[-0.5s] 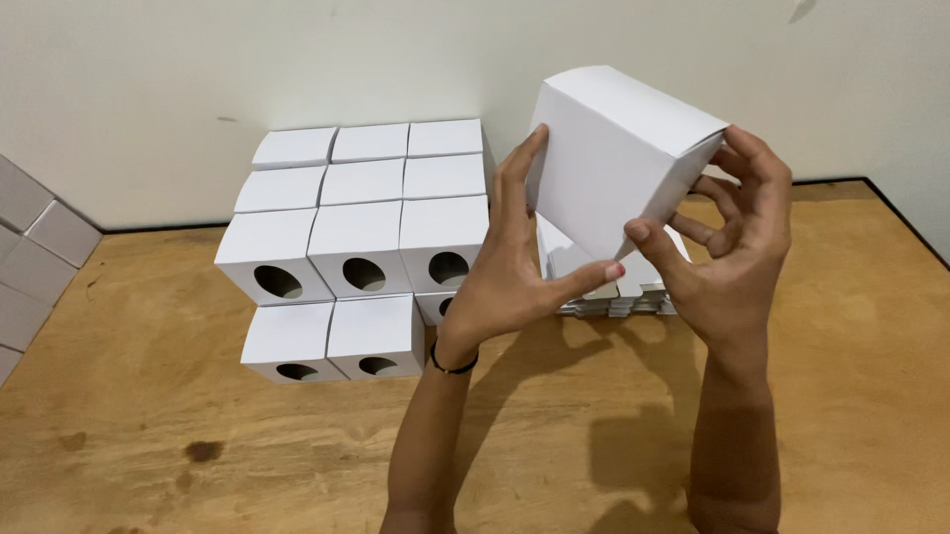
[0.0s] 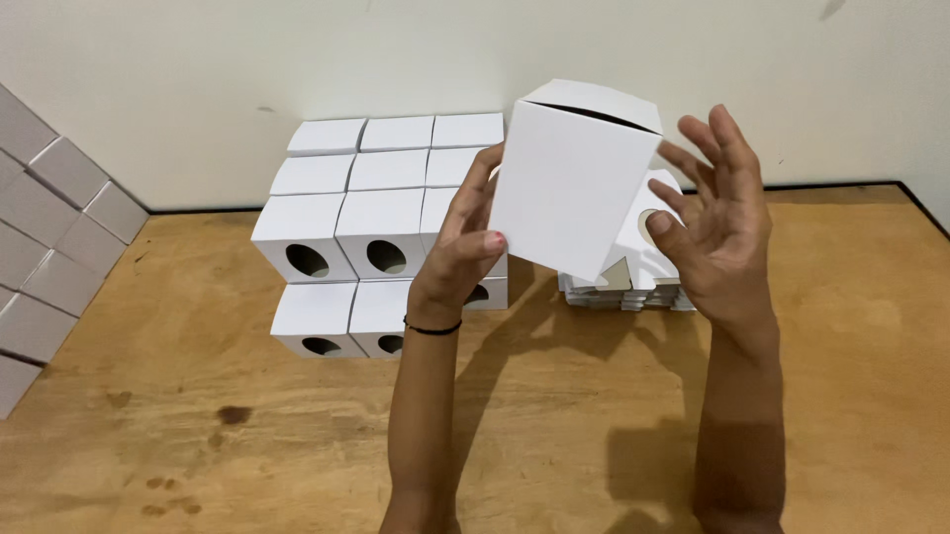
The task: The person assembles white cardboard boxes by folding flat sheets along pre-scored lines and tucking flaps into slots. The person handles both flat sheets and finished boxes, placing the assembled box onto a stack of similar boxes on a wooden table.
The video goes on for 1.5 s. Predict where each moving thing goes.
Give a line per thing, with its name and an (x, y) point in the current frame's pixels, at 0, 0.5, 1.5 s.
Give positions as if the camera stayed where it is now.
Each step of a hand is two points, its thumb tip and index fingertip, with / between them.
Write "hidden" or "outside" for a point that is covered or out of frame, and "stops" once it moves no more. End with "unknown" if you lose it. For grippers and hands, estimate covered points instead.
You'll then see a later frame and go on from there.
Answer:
white cardboard box with oval window: (573, 181) (501, 227) (496, 307)
left hand: (502, 238)/(521, 151) (431, 243)/(429, 202) (466, 332)/(467, 302)
right hand: (660, 212)/(718, 115) (543, 252)/(560, 175) (513, 335)/(529, 294)

